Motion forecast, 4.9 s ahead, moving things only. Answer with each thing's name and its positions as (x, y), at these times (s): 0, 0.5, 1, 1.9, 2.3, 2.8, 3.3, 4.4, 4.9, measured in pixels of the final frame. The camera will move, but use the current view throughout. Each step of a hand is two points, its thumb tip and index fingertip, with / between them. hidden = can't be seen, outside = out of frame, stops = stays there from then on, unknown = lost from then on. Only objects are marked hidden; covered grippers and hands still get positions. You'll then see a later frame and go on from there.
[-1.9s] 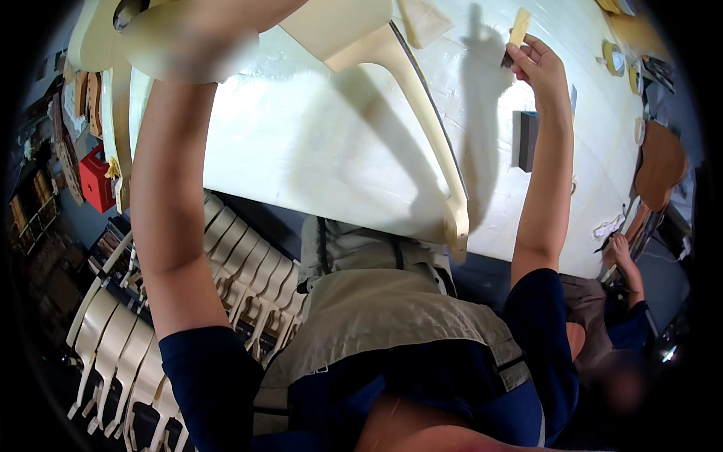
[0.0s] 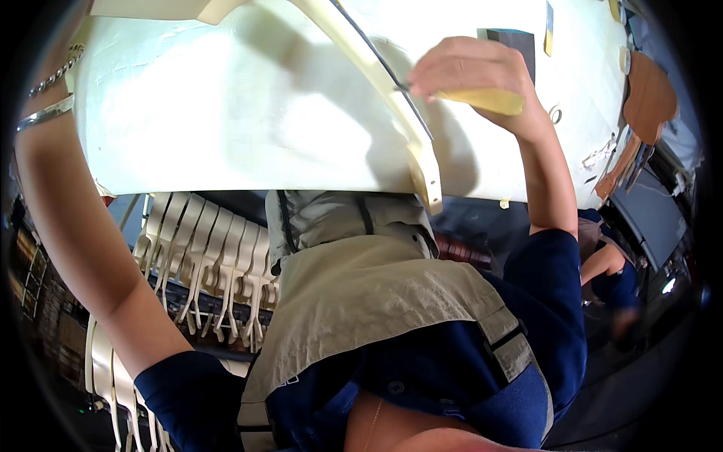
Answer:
cream ukulele: hidden hidden outside outside (235, 67) (278, 89) (389, 141) (196, 307) (332, 382)
flat scraper blade with yellow taped handle: (465, 99) (466, 124) (472, 25) (483, 5) (483, 5) (483, 5) (483, 5) (483, 5) hidden
right hand: (435, 100)/(423, 88) (440, 122)/(428, 111) (482, 33)/(488, 7) (486, 154)/(437, 115) (433, 171)/(382, 151) (337, 203)/(333, 153) (290, 196)/(312, 163) (332, 107)/(282, 139) (260, 261)/(258, 250)

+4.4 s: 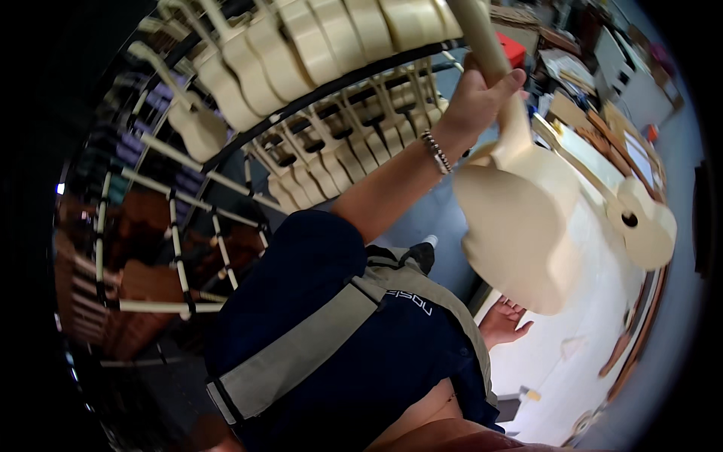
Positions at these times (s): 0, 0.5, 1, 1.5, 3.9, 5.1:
cream ukulele: (514, 198) (273, 174) (195, 145) (204, 109) (214, 102) (214, 102)
cream ukulele: (192, 116) (192, 116) (192, 116) (192, 116) (184, 130) (421, 189)
left hand: (522, 74)/(505, 56) (205, 126)/(197, 120) (155, 100)/(154, 99) (180, 55)/(179, 52) (172, 84)/(160, 89) (369, 138)/(371, 122)
right hand: (532, 323)/(531, 298) (459, 226)/(448, 220) (437, 199)/(433, 197) (428, 199)/(427, 198) (228, 108)/(558, 70) (507, 291)/(507, 278)

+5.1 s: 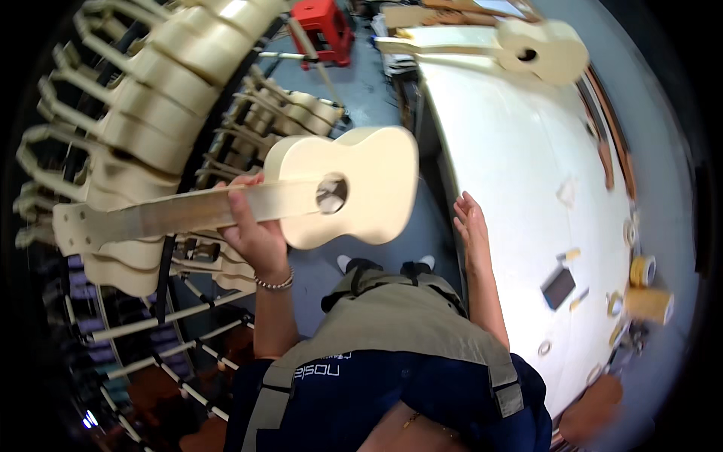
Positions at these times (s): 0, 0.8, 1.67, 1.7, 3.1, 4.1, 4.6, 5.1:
cream ukulele: (322, 192) (451, 168) (480, 187) (469, 197) (414, 183) (457, 188) (491, 223) (465, 157)
left hand: (233, 195)/(227, 178) (423, 73)/(425, 71) (515, 123)/(528, 92) (519, 135)/(533, 95) (408, 140)/(421, 148) (510, 126)/(499, 83) (567, 199)/(573, 134) (475, 77)/(480, 76)
right hand: (474, 204)/(464, 192) (536, 269)/(523, 234) (511, 260)/(522, 253) (511, 259)/(526, 255) (479, 247)/(530, 214) (501, 259)/(559, 252) (498, 249)/(563, 246) (533, 281)/(523, 255)

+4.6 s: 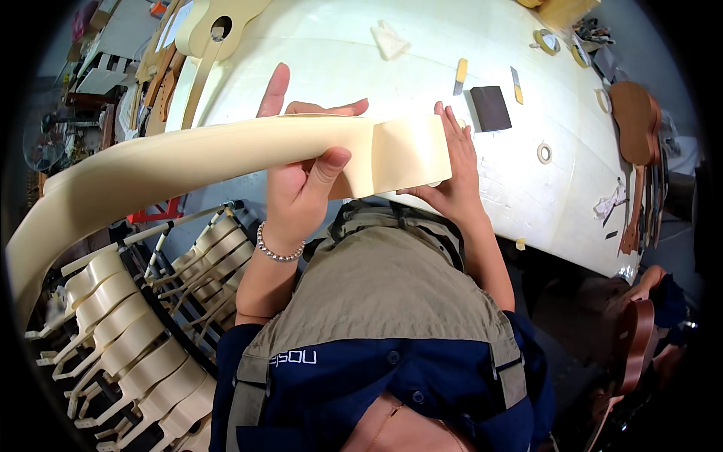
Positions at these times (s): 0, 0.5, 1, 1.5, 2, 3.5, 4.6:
cream ukulele: (378, 156) (308, 143) (306, 152) (326, 151) (357, 158) (195, 214) (301, 86)
left hand: (348, 150)/(281, 67) (204, 137)/(213, 116) (198, 162)/(212, 145) (213, 156)/(220, 132) (252, 163)/(251, 118) (178, 157)/(149, 142) outside
right hand: (397, 193)/(439, 111) (462, 149)/(432, 136) (458, 150)/(421, 136) (464, 151)/(432, 138) (445, 175)/(442, 147) (398, 123)/(380, 108) (289, 70)/(284, 8)

